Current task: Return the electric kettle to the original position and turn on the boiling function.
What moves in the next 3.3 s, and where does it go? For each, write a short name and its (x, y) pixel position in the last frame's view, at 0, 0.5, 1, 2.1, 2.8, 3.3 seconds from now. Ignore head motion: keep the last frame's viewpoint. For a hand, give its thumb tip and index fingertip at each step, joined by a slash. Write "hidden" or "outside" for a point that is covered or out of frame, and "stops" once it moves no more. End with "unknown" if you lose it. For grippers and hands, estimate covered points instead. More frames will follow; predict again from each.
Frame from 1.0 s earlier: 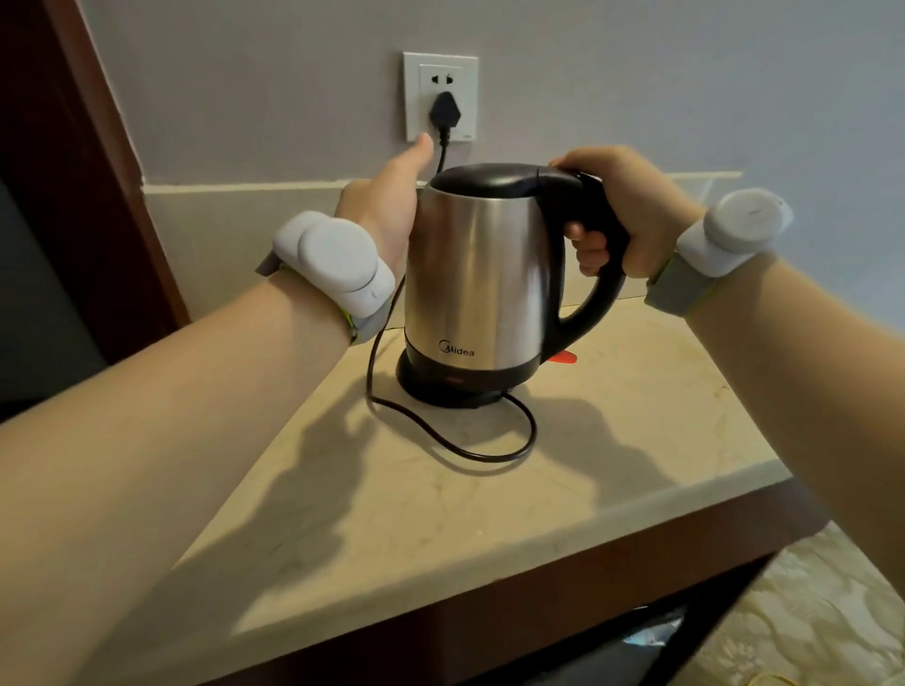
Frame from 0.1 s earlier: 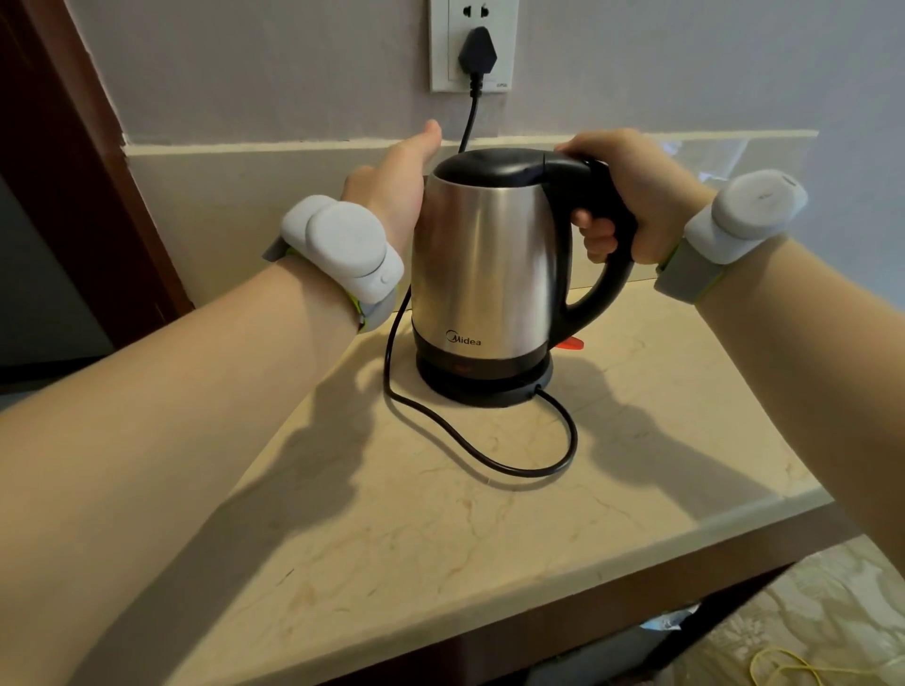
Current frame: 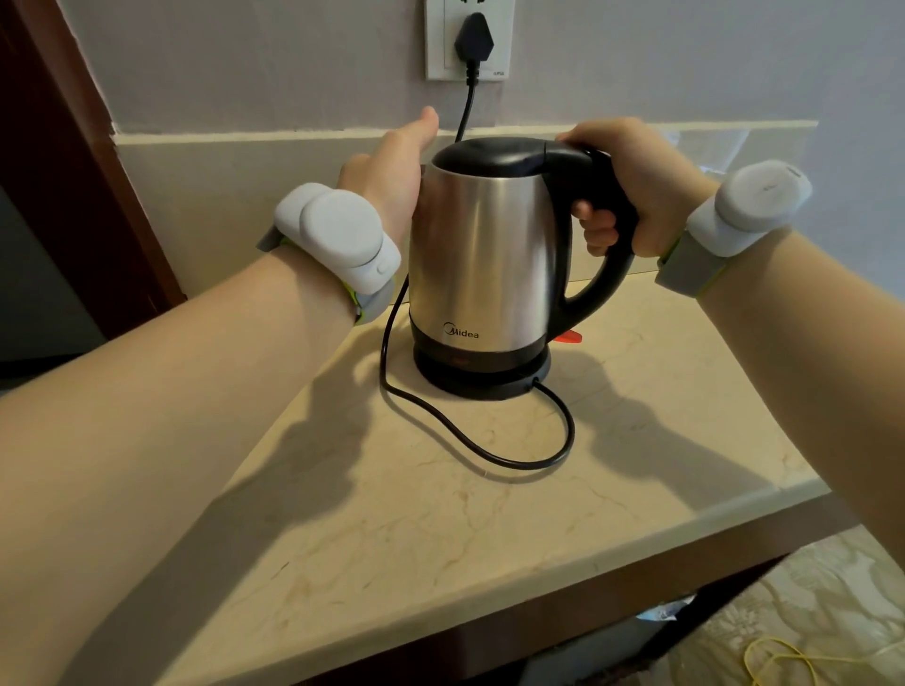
stainless steel electric kettle: (488, 257) (503, 261) (498, 267) (501, 275) stops
left hand: (433, 104)/(398, 169) (446, 98)/(419, 162) (435, 113)/(418, 185) (425, 322)/(422, 348) (449, 424)/(420, 405) (445, 418)/(413, 397)
right hand: (561, 149)/(570, 188) (581, 152)/(591, 191) (567, 158)/(574, 204) (655, 307)/(637, 341) (628, 392)/(584, 347) (629, 387)/(588, 343)

